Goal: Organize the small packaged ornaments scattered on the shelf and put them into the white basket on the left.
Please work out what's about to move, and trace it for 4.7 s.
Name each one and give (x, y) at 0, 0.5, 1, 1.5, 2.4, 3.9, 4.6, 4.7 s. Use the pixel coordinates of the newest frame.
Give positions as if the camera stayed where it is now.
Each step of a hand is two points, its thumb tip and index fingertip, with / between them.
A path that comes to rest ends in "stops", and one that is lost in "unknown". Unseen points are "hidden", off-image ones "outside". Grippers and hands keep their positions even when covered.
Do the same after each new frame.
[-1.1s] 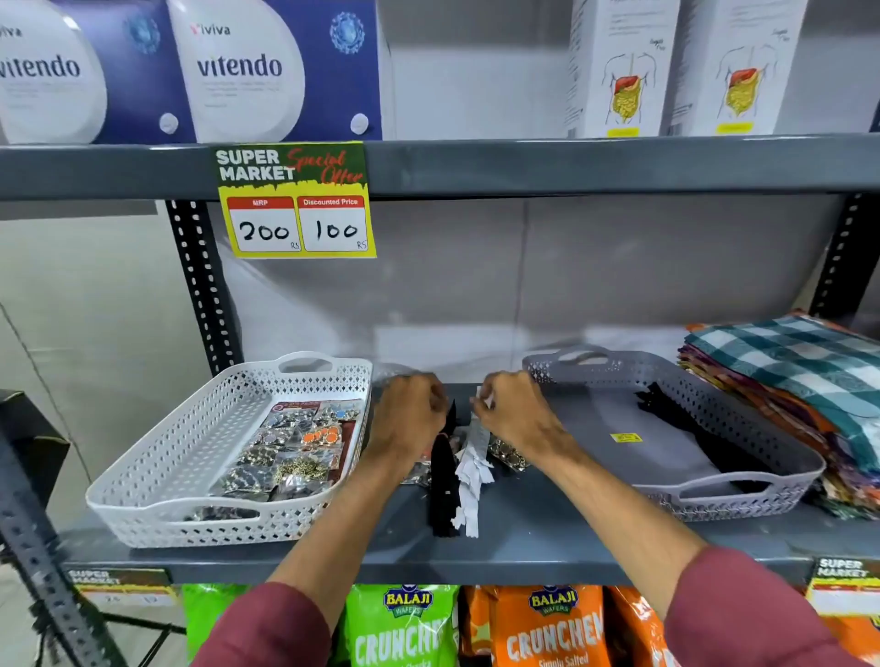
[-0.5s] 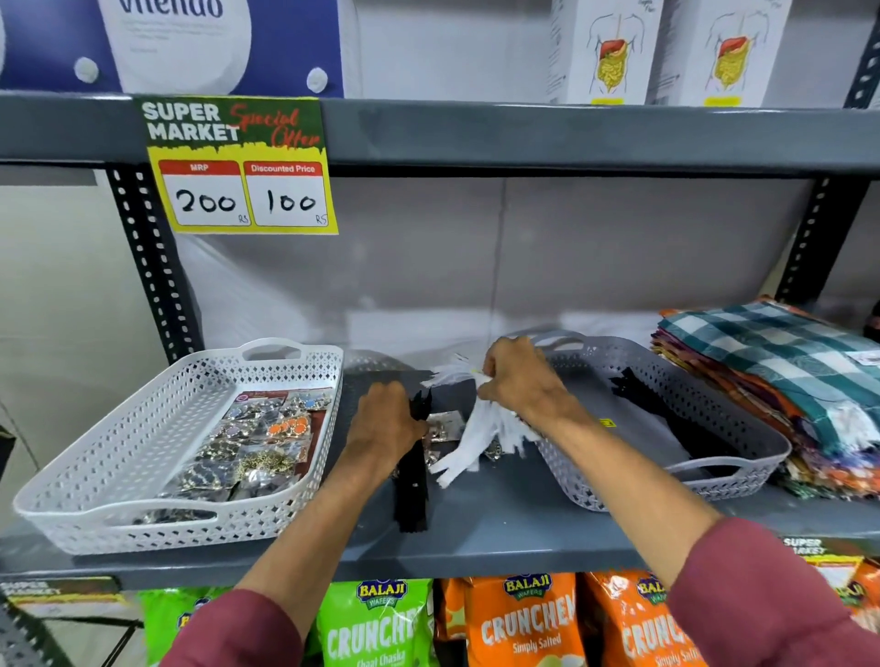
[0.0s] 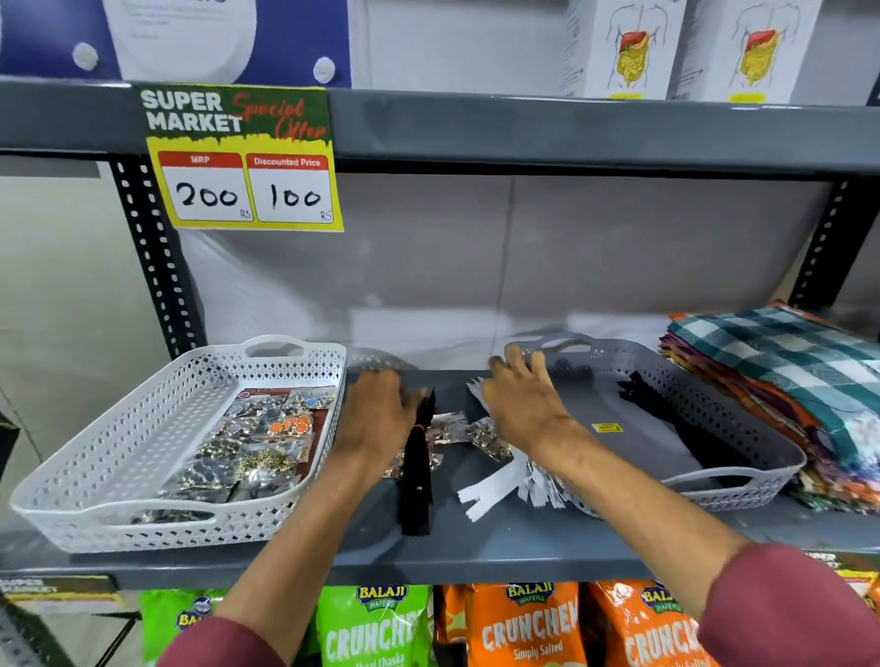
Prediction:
bundle of black straps: (417, 468) (417, 468) (417, 468) (415, 471) (505, 476) stops
packet of gold ornaments: (490, 439) (486, 442) (350, 451) stops
clear packet of metallic ornaments: (450, 428) (450, 428) (450, 428) (450, 428) (450, 428) (450, 428) (384, 411) (359, 371)
clear packet of silver and gold ornaments: (396, 466) (396, 466) (396, 466) (396, 466) (396, 466) (396, 466) (414, 426) (406, 380)
left hand: (423, 388)/(411, 413) (377, 375)/(378, 380) (362, 374)/(369, 382) (435, 424)/(414, 403) (423, 414)/(426, 404) (369, 385)/(387, 386) (383, 389)/(391, 383) (354, 358)/(364, 345)
right hand: (506, 408)/(498, 406) (481, 438)/(475, 424) (362, 434)/(367, 425) (443, 368)/(449, 363) (463, 381)/(446, 374) (405, 403)/(425, 411) (441, 430)/(442, 414) (440, 392)/(439, 377)

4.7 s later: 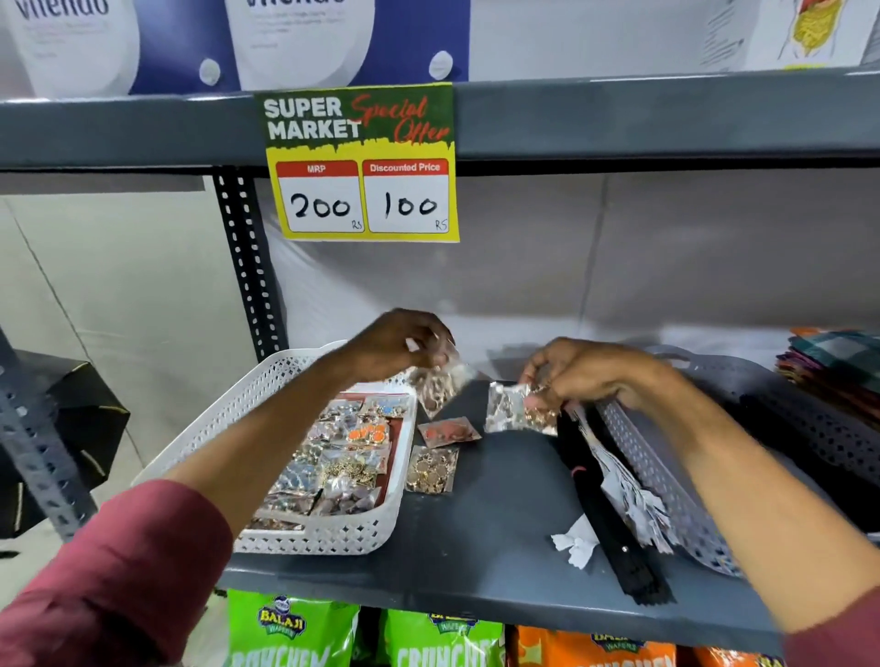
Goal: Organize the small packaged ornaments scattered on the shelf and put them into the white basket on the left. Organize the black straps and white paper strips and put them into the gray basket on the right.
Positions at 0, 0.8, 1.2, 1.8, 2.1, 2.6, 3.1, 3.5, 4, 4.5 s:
bundle of white strips: (626, 492) (626, 492) (626, 492) (626, 492) (626, 492) (626, 492) (626, 492) (629, 493) (617, 474) (830, 436)
bundle of black straps: (605, 506) (605, 506) (605, 506) (605, 506) (605, 506) (605, 506) (605, 506) (603, 511) (575, 442) (750, 433)
packet of gold ornaments: (432, 470) (432, 470) (432, 470) (448, 437) (363, 349) (312, 425) hidden hidden hidden hidden
clear packet of metallic ornaments: (440, 382) (328, 398) (340, 404) stops
clear packet of silver and gold ornaments: (521, 408) (379, 400) stops
packet of orange ornaments: (448, 432) (448, 432) (474, 425) (512, 415) (452, 361) (357, 430) stops
left hand: (434, 368)/(445, 356) (329, 388)/(317, 374) (440, 450)/(478, 464) (460, 439)/(467, 420) (362, 344)/(367, 340) (318, 411)/(325, 408) (403, 363)/(398, 373) (594, 458)/(584, 467) (551, 413)/(547, 425) (708, 388)/(697, 387)
right hand: (527, 409)/(523, 392) (387, 379)/(383, 364) (471, 399)/(467, 414) (514, 417)/(516, 399) (458, 357)/(451, 351) (365, 423)/(375, 402) (440, 352)/(437, 351) (586, 424)/(585, 419) (585, 421)/(593, 412) (741, 391)/(762, 390)

